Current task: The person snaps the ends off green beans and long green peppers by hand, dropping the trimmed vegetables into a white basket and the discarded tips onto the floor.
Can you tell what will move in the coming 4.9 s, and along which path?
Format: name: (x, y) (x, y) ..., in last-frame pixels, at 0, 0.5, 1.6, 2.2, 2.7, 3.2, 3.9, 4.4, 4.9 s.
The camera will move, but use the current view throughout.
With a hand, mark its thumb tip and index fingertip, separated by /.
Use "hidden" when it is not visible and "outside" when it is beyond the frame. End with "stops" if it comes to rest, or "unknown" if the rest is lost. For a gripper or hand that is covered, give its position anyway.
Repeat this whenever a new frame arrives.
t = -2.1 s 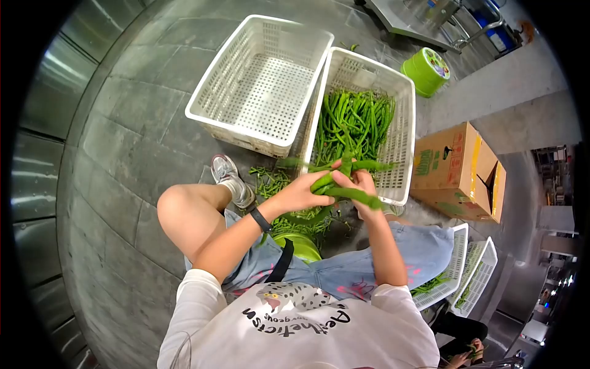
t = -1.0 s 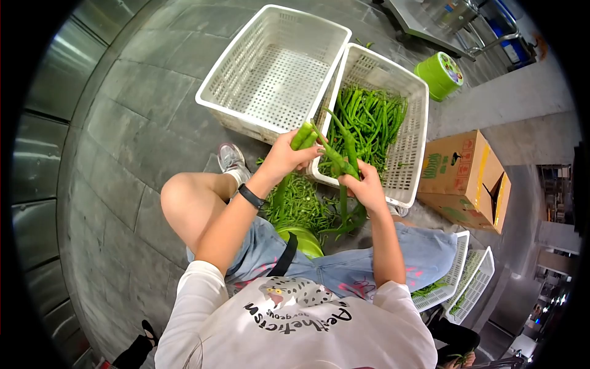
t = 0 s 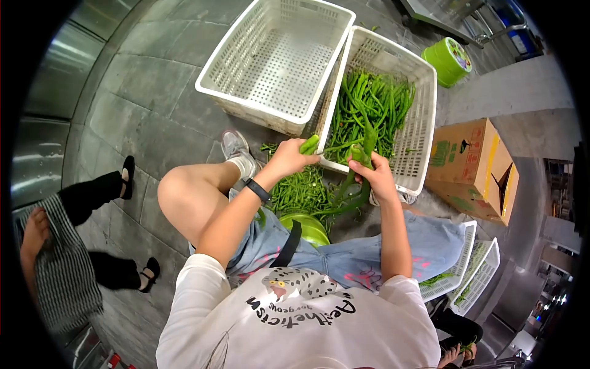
bunch of long green peppers: (336, 159) (331, 160) (335, 163) (332, 167) (295, 143) (314, 161) (320, 167) stops
left hand: (320, 158)/(316, 150) (331, 148)/(330, 135) (340, 167)/(340, 154) (339, 175)/(338, 163) (314, 136)/(312, 126) (328, 166)/(332, 153) (336, 184)/(339, 169) (336, 178)/(338, 169) (335, 179)/(336, 167)
right hand: (351, 162)/(351, 158) (345, 147)/(335, 147) (348, 158)/(351, 153) (356, 157)/(353, 160) (342, 162)/(342, 174) (338, 160)/(331, 166) (342, 169)/(348, 167) (355, 162)/(354, 164) (354, 158)/(353, 163)

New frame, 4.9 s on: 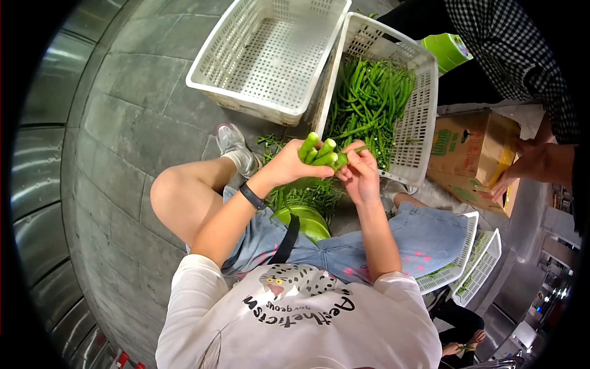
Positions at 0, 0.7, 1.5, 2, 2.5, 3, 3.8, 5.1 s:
bunch of long green peppers: (319, 157) (242, 38) (256, 100) (258, 87) stops
bunch of long green peppers: hidden hidden hidden (356, 77) (377, 73) (365, 91) (346, 147) (323, 163)
left hand: (331, 174)/(332, 160) (198, 6)/(208, 10) (235, 76)/(232, 89) (308, 53)/(306, 42) (345, 66)/(340, 54) (361, 88)/(357, 78) (356, 159)/(362, 138) (339, 169)/(342, 155)
right hand: (352, 151)/(350, 156) (334, 211)/(337, 203) (348, 113)/(344, 113) (336, 87)/(358, 79) (368, 89)/(389, 83) (363, 115)/(375, 102) (373, 145)/(371, 145) (357, 159)/(354, 155)

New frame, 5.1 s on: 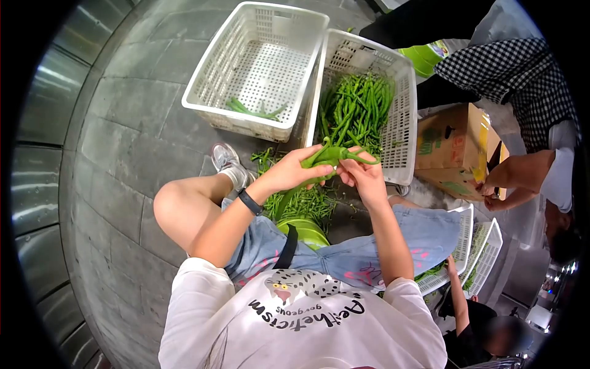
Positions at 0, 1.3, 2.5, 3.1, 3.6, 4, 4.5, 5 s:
bunch of long green peppers: (315, 166) (322, 174) (325, 145) (314, 144) (301, 147) (302, 151) (316, 13) (229, 110)
single long green pepper: hidden hidden hidden hidden (290, 138) (289, 154) (242, 137) (240, 145)
left hand: (330, 169)/(331, 159) (334, 178)/(342, 170) (336, 150)/(339, 130) (334, 145)/(326, 130) (316, 129)/(313, 123) (300, 115)/(311, 111) (229, 99)/(231, 110) (223, 102)/(216, 98)
right hand: (344, 159)/(342, 156) (367, 148)/(351, 142) (402, 109)/(403, 109) (341, 131)/(342, 129) (327, 166)/(329, 154) (299, 159)/(295, 154) (283, 14)/(289, 11) (224, 116)/(223, 103)

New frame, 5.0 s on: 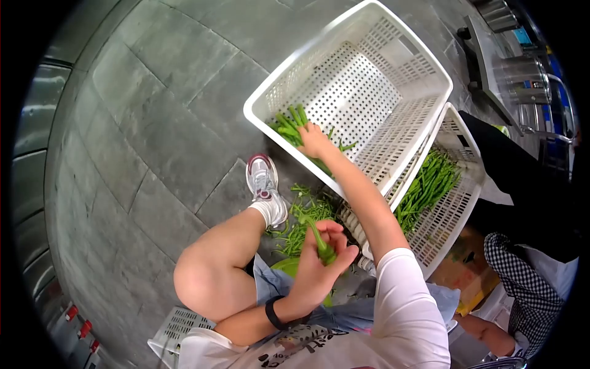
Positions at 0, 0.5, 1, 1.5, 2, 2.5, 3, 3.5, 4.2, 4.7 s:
bunch of long green peppers: (302, 134) (314, 147) (314, 147) (314, 147) (314, 147) (314, 147) (314, 147) (314, 147) hidden hidden
single long green pepper: (324, 251) (379, 248) (371, 269) (424, 188) (328, 150) (328, 148) hidden hidden hidden hidden
bunch of long green peppers: hidden hidden hidden hidden (397, 190) (405, 200) (450, 256) (428, 321) (390, 325) (367, 319)
left hand: (350, 249)/(341, 230) (396, 275)/(396, 262) (401, 267)/(403, 262) (390, 106)/(404, 111) (292, 110)/(291, 112) (308, 107)/(284, 95) (448, 246)/(450, 232) (398, 320)/(413, 307) (388, 307)/(392, 305) (374, 287)/(381, 282)
right hand: (297, 148)/(301, 127) (396, 255)/(395, 257) (401, 284)/(392, 286) (403, 235)/(402, 232) (390, 198)/(395, 198) (399, 198)/(400, 199) (446, 260)/(445, 248) (427, 322)/(428, 311) (383, 329)/(387, 326) (387, 317)/(382, 309)

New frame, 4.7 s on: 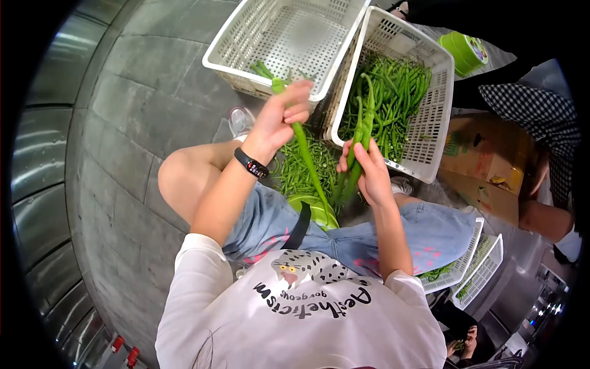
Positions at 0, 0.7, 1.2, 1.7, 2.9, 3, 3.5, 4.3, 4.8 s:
bunch of long green peppers: (332, 149) (356, 133) (333, 133) (321, 141) (311, 124) (309, 127) (281, 26) (278, 77) (278, 77)
left hand: (302, 87)/(310, 85) (348, 140)/(348, 131) (282, 67)/(304, 75) (342, 130)/(340, 124) (315, 100)/(325, 101) (306, 92)/(316, 94) (199, 62)/(212, 54) (246, 54)/(254, 51) (281, 66)/(286, 62)
right hand: (358, 144)/(350, 140) (363, 119)/(357, 121) (354, 139)/(353, 145) (336, 142)/(339, 140) (304, 177)/(320, 135) (298, 157)/(302, 139) (271, 31)/(284, 18) (341, 120)/(341, 121) (344, 116)/(365, 111)

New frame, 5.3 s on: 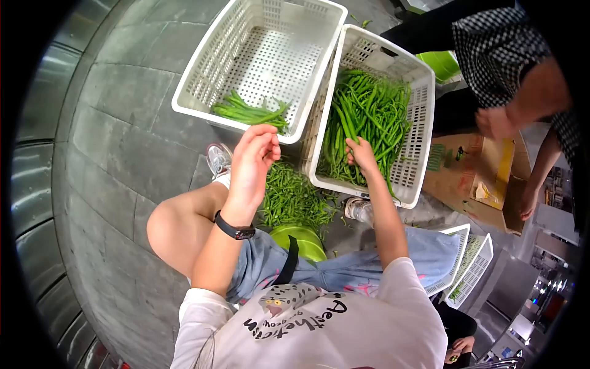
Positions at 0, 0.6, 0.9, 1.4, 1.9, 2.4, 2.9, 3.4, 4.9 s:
bunch of long green peppers: (350, 132) (367, 231) (341, 202) (328, 211) (320, 206) (300, 185) (302, 186) (302, 184) (312, 190)
left hand: (269, 135)/(272, 129) (351, 225)/(367, 211) (347, 220)/(354, 200) (341, 216)/(348, 203) (333, 212)/(340, 202) (314, 184)/(325, 176) (314, 184)/(325, 175) (314, 182)/(324, 173) (325, 202)/(333, 191)
right hand: (347, 139)/(347, 142) (386, 220)/(359, 234) (377, 215)/(375, 194) (365, 203)/(360, 205) (362, 201)/(354, 205) (448, 362)/(416, 367) outside outside outside

